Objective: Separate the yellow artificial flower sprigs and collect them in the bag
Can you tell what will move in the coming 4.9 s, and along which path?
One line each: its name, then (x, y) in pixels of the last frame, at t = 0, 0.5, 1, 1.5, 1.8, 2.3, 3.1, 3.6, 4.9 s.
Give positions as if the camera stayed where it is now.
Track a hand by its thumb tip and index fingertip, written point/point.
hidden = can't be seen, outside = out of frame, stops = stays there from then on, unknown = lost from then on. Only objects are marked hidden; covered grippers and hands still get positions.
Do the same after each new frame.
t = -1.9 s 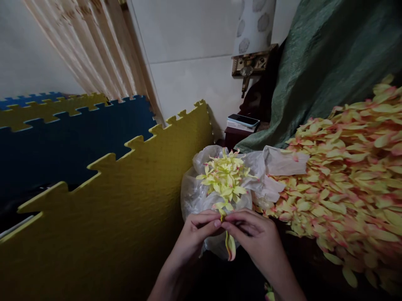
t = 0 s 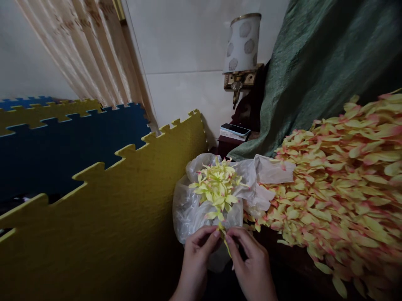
yellow flower sprig stack: (222, 231) (188, 212) (201, 218) (220, 236) (222, 238) (220, 236) (194, 218) (202, 219) (214, 230)
single yellow flower sprig: hidden (251, 212) (226, 191) hidden hidden hidden hidden hidden hidden
left hand: (224, 233)/(222, 230) (186, 209)/(184, 210) (197, 212)/(195, 211) (218, 233)/(219, 228) (218, 235)/(218, 227) (220, 236)/(219, 225) (193, 213)/(190, 210) (204, 221)/(204, 218) (216, 226)/(217, 222)
right hand: (227, 236)/(223, 238) (256, 213)/(256, 212) (228, 194)/(226, 191) (218, 236)/(218, 236) (218, 238)/(221, 233) (220, 234)/(218, 232) (222, 204)/(226, 202) (201, 220)/(202, 221) (212, 229)/(213, 229)

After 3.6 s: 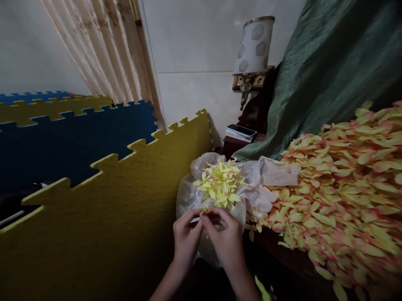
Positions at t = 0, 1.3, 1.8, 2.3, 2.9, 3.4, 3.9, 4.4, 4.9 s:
yellow flower sprig stack: (206, 214) (217, 225) (224, 228) (224, 229) (210, 210) (194, 201) (218, 220) (216, 224) (220, 217)
single yellow flower sprig: hidden hidden hidden hidden (244, 210) (229, 178) hidden hidden hidden
left hand: (207, 215)/(207, 213) (219, 220)/(220, 217) (225, 226)/(224, 218) (223, 227)/(223, 221) (204, 207)/(203, 207) (194, 198)/(192, 197) (217, 214)/(217, 211) (221, 216)/(224, 220) (224, 219)/(225, 218)
right hand: (205, 214)/(205, 216) (215, 223)/(216, 223) (224, 227)/(223, 225) (224, 228)/(223, 228) (253, 219)/(253, 216) (230, 181)/(227, 176) (223, 213)/(220, 214) (221, 219)/(220, 218) (225, 219)/(217, 219)

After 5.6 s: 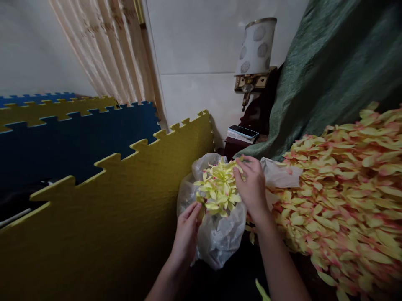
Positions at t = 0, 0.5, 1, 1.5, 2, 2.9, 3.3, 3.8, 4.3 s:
yellow flower sprig stack: (202, 203) (217, 209) (218, 209) (203, 208) (204, 208) (192, 202) (197, 182) hidden hidden
single yellow flower sprig: hidden hidden hidden (251, 186) (229, 185) hidden hidden hidden hidden
left hand: (204, 203)/(204, 200) (224, 218)/(223, 207) (221, 216)/(220, 210) (203, 203)/(203, 204) (206, 204)/(205, 202) (195, 198)/(193, 195) (201, 178)/(198, 175) (207, 166)/(203, 158) (197, 180)/(201, 171)
right hand: (240, 169)/(237, 164) (216, 210)/(219, 210) (223, 213)/(217, 213) (255, 188)/(256, 187) (235, 184)/(231, 185) (251, 189)/(254, 182) (221, 176)/(219, 168) (245, 274)/(238, 273) unknown

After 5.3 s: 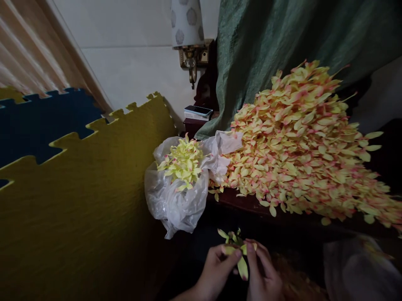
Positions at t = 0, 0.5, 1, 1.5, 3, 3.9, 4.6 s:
yellow flower sprig stack: (239, 254) (234, 251) (232, 251) (234, 254) (182, 193) (154, 162) (157, 163)
left hand: (242, 252)/(243, 257) (237, 244)/(240, 262) (243, 259)/(248, 259) (240, 254)/(244, 269) (178, 181)/(183, 185) (151, 159)/(161, 161) (157, 158)/(162, 164)
right hand: (247, 247)/(244, 245) (242, 238)/(241, 238) (234, 250)/(230, 245) (233, 249)/(232, 248) (213, 145)/(213, 145) (178, 146)/(182, 156) (182, 133)/(183, 131)

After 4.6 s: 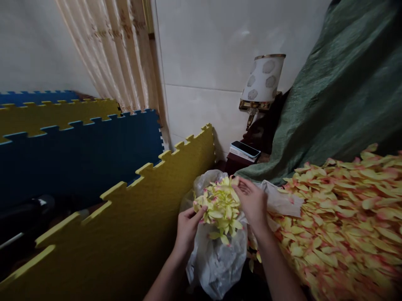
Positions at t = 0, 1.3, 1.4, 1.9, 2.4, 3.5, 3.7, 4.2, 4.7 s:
yellow flower sprig stack: (206, 209) (228, 226) (228, 222) (224, 221) (222, 218) (222, 219) (225, 219) (219, 213) (225, 223)
left hand: (208, 206)/(209, 210) (228, 218)/(230, 227) (225, 213)/(229, 220) (225, 212)/(225, 217) (218, 206)/(222, 213) (223, 209)/(222, 213) (229, 213)/(228, 213) (220, 208)/(220, 209) (228, 219)/(225, 225)
right hand: (236, 186)/(237, 181) (225, 212)/(227, 213) (226, 208)/(230, 208) (230, 188)/(234, 183) (241, 183)/(241, 185) (234, 185)/(238, 180) (224, 207)/(224, 205) (236, 174)/(236, 173) (216, 209)/(218, 212)

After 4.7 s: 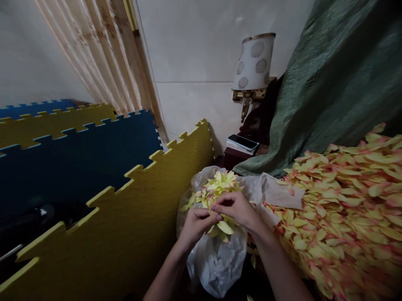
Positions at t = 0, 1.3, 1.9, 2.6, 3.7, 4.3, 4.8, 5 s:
yellow flower sprig stack: (220, 221) (201, 195) hidden hidden hidden hidden hidden hidden
yellow flower sprig stack: hidden hidden hidden hidden (243, 285) (227, 262) (226, 262) (223, 259)
left hand: (223, 216)/(220, 223) (200, 190)/(203, 189) (194, 188)/(193, 183) outside (249, 273)/(254, 270) (231, 255)/(235, 249) (231, 255)/(231, 255) (229, 252)/(230, 251)
right hand: (210, 208)/(212, 210) (228, 169)/(232, 164) (267, 273)/(268, 273) outside (246, 268)/(249, 263) (230, 249)/(231, 247) (231, 249)/(231, 242) (231, 249)/(230, 240)

